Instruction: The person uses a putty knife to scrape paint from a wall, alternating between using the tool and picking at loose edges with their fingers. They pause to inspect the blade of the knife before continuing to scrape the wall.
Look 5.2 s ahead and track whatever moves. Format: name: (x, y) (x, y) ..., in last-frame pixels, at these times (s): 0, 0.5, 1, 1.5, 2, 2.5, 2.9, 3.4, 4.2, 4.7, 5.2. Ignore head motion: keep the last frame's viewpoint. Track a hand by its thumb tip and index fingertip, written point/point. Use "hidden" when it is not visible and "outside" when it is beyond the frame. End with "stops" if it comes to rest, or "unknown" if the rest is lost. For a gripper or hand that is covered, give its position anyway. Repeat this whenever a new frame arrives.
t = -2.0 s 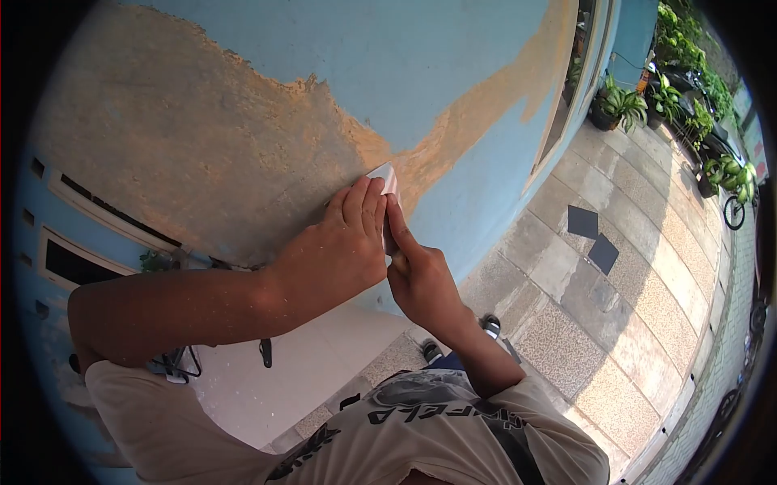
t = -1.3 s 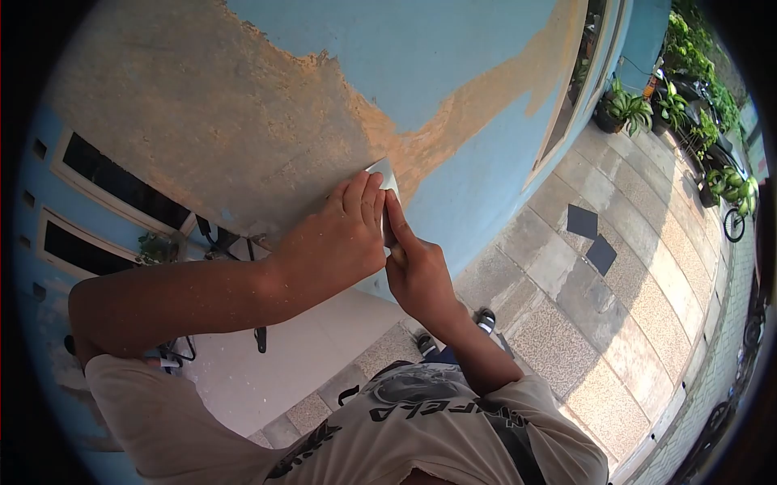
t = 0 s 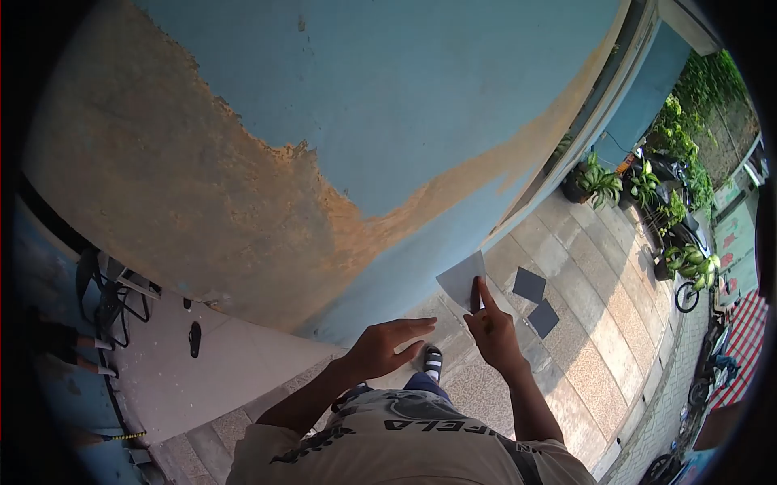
metal putty knife with wooden handle: (469, 295) (455, 255) (440, 217) (463, 233) (439, 211) (440, 211) (436, 212) (430, 217) (422, 214) (427, 213) (428, 210)
left hand: (420, 346)/(432, 328) (432, 250)/(445, 251) (414, 209)/(435, 236) (436, 226)/(450, 245) (409, 210)/(436, 227) (397, 206)/(430, 214) (395, 209)/(425, 213) (391, 212)/(420, 220) (390, 212)/(420, 220) (394, 206)/(426, 219) (392, 206)/(424, 218)
right hand: (469, 322)/(484, 279) (466, 287)/(468, 230) (451, 252)/(438, 230) (476, 265)/(480, 277) (454, 243)/(463, 250) (453, 242)/(474, 246) (445, 243)/(467, 247) (436, 251)/(453, 258) (440, 249)/(460, 253) stops

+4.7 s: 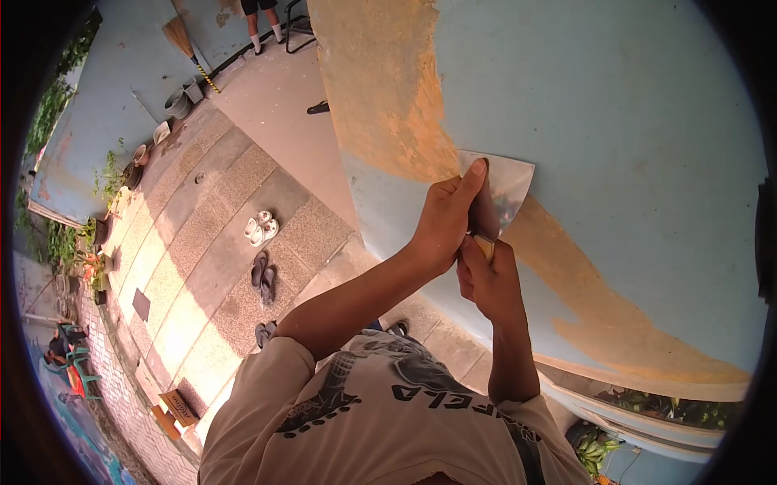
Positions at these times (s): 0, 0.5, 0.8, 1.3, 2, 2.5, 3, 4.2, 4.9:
metal putty knife with wooden handle: (492, 209) (496, 210) (495, 208) (500, 212) (508, 225) (505, 219) (506, 220) (417, 303) (379, 305)
left hand: (479, 160)/(483, 206) (480, 163)/(484, 207) (481, 162)/(492, 203) (484, 167)/(491, 208) (487, 166)/(492, 209) (487, 164)/(497, 208) (491, 169)/(499, 212) (366, 278)/(368, 240) (327, 284)/(306, 241)

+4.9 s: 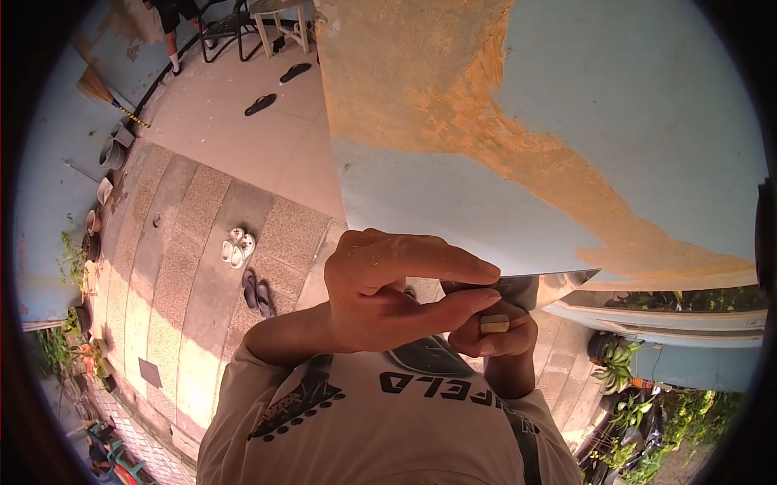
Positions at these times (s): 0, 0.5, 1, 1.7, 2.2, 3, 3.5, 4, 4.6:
metal putty knife with wooden handle: (516, 295) (508, 292) (502, 287) (493, 280) (489, 292) (486, 316) (490, 306) (480, 309) (461, 296)
left hand: (474, 298)/(471, 264) (468, 299)/(437, 257) (460, 287)/(425, 240) (454, 278)/(405, 230) (452, 282)/(408, 243) (437, 322)/(398, 293) (453, 299)/(469, 276) (447, 304)/(457, 286) (433, 318)/(450, 265)
right hand: (478, 351)/(464, 318) (479, 358)/(472, 350) (470, 360)/(461, 281) (461, 353)/(457, 266) (452, 345)/(460, 343) (472, 360)/(469, 351) (456, 342)/(467, 338) (454, 347)/(467, 339) (461, 322)/(474, 299)

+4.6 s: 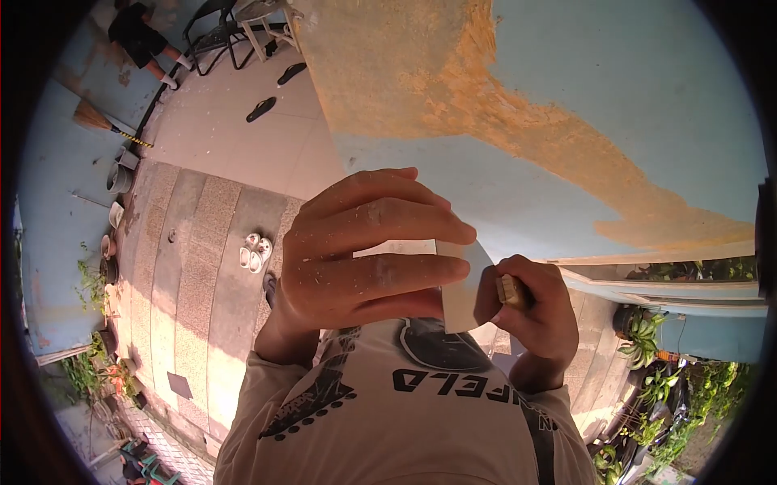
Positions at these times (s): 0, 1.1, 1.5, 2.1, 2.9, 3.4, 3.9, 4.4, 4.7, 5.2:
metal putty knife with wooden handle: (476, 286) (507, 271) (505, 267) (509, 256) (529, 239) (532, 239) (560, 206) (584, 168) (588, 166) (594, 161)
left hand: (445, 313)/(457, 256) (429, 338)/(456, 270) (410, 308)/(442, 262) (419, 274)/(450, 234) (458, 273)/(475, 239) (467, 266)/(486, 236) (536, 235)/(544, 205) (578, 138)/(582, 181) (581, 132)/(587, 179) (589, 128)/(600, 170)
right hand: (478, 313)/(491, 286) (506, 320)/(542, 268) (501, 311)/(543, 268) (504, 301)/(541, 265) (525, 287)/(561, 255) (528, 285)/(560, 258) (533, 243)/(550, 238) (573, 210)/(562, 219) (575, 209)/(568, 217) (579, 210)/(574, 201)

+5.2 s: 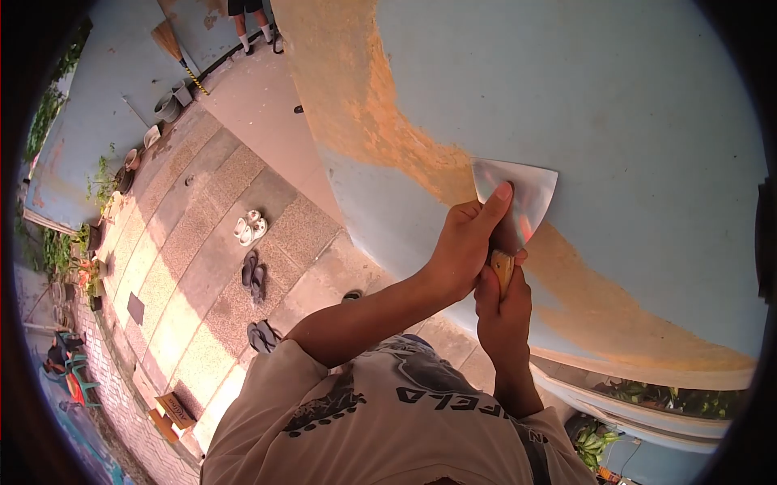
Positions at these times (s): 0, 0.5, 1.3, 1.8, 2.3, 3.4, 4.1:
metal putty knife with wooden handle: (511, 221) (512, 214) (494, 224) (481, 205) (481, 203) (481, 201) (485, 212)
left hand: (497, 177)/(505, 228) (495, 176)/(506, 224) (476, 187)/(486, 221) (453, 158)/(460, 202) (447, 148)/(469, 195) (446, 143)/(468, 179) (457, 154)/(474, 194)
right hand: (483, 270)/(488, 263) (495, 267)/(498, 261) (476, 271)/(475, 270) (458, 243)/(454, 260) (458, 243)/(458, 248) (451, 239)/(452, 249) (458, 245)/(460, 262)

